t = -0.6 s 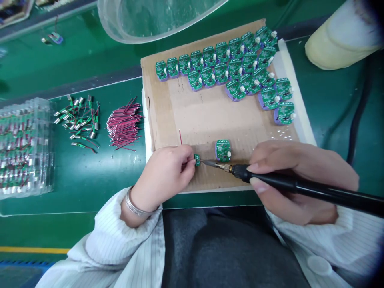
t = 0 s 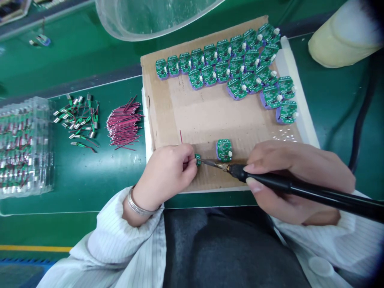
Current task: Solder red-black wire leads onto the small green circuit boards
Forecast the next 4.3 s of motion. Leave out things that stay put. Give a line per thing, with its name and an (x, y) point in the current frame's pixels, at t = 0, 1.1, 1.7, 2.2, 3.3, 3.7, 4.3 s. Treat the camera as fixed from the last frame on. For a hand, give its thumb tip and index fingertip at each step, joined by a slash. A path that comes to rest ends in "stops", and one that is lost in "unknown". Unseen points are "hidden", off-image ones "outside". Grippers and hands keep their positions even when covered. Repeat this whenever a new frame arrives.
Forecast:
right hand: (253, 176)/(251, 173) (258, 176)/(256, 174) (258, 176)/(259, 173) (261, 175)/(261, 176) (253, 174)/(253, 173) (252, 176)/(253, 172) (250, 179)/(249, 177)

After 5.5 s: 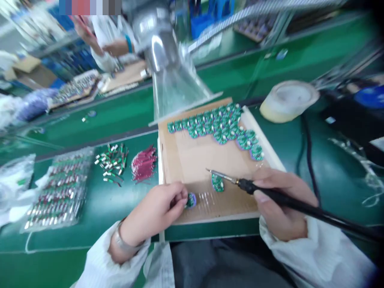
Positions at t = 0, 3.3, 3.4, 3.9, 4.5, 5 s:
black soldering iron: (285, 200) hidden (221, 189) (217, 191) (229, 186) (231, 181)
small green circuit board: (190, 200) (99, 117) (99, 117) (99, 117) (99, 117) hidden
small green circuit board: (218, 183) (218, 183) (218, 183) (193, 179) stops
red-black wire lead: hidden hidden (163, 176) (179, 188) stops
left hand: (184, 199)/(185, 203) (145, 172)/(148, 171) (161, 177)/(164, 178) (186, 185)/(186, 188) stops

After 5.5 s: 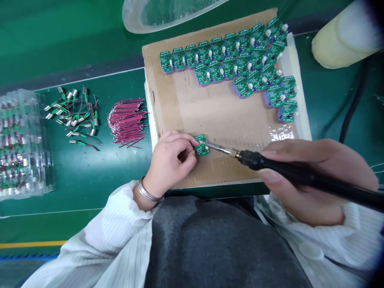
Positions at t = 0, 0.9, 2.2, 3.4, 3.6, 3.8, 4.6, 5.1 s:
black soldering iron: (287, 167) (280, 183) (279, 185) (285, 163) (286, 159) (242, 161) (224, 166) (258, 156)
small green circuit board: (201, 145) (201, 145) (201, 145) (201, 145) (201, 145) (201, 145) (190, 154) (192, 153)
red-black wire lead: (185, 154) (185, 154) (185, 153) (185, 153) (185, 153) (185, 149) (187, 135) (184, 132)
USB connector with wire leads: (83, 142) (83, 142) (83, 142) (83, 142) (83, 142) (83, 142) (80, 146) (186, 150)
left hand: (193, 152)/(193, 158) (191, 151)/(194, 158) (191, 151)/(193, 158) (191, 151)/(193, 158) (191, 151)/(193, 158) (192, 151)/(193, 155) (77, 150)/(78, 149) (180, 155)/(183, 157)

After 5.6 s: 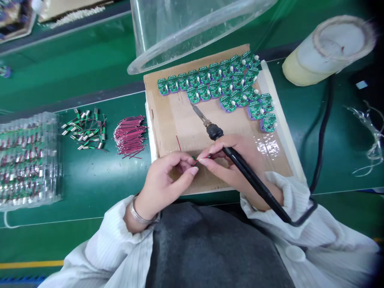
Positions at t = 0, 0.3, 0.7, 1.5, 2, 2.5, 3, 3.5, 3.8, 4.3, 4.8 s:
black soldering iron: (243, 166) (245, 167) (244, 167) (243, 167) (269, 163) (265, 175) (260, 186) (259, 185) stops
left hand: (194, 168)/(193, 168) (197, 162)/(197, 169) (196, 161)/(196, 166) (198, 164)/(197, 169) (186, 164)/(186, 170) stops
right hand: (201, 160)/(207, 156) (201, 162)/(210, 152) (202, 161)/(211, 151) (202, 161)/(208, 156) (229, 155)/(225, 142) unknown

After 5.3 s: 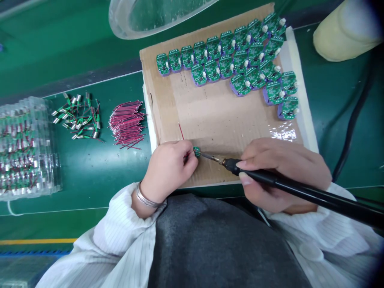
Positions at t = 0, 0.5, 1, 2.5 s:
black soldering iron: (280, 182) (286, 180) (293, 177) (283, 174)
left hand: (190, 155)/(190, 162) (191, 155)/(190, 160) (191, 153)/(192, 155) (191, 150)/(189, 150)
right hand: (244, 170)/(242, 170) (250, 170)/(248, 169) (255, 170)/(255, 168) (244, 166)/(243, 164)

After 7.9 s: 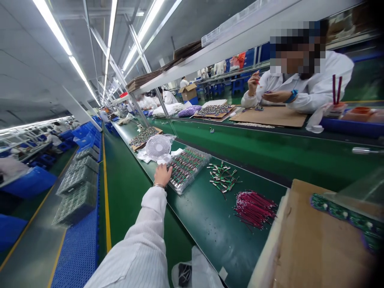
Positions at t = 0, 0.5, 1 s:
left hand: (171, 167)/(168, 164) (237, 211)/(226, 215) outside

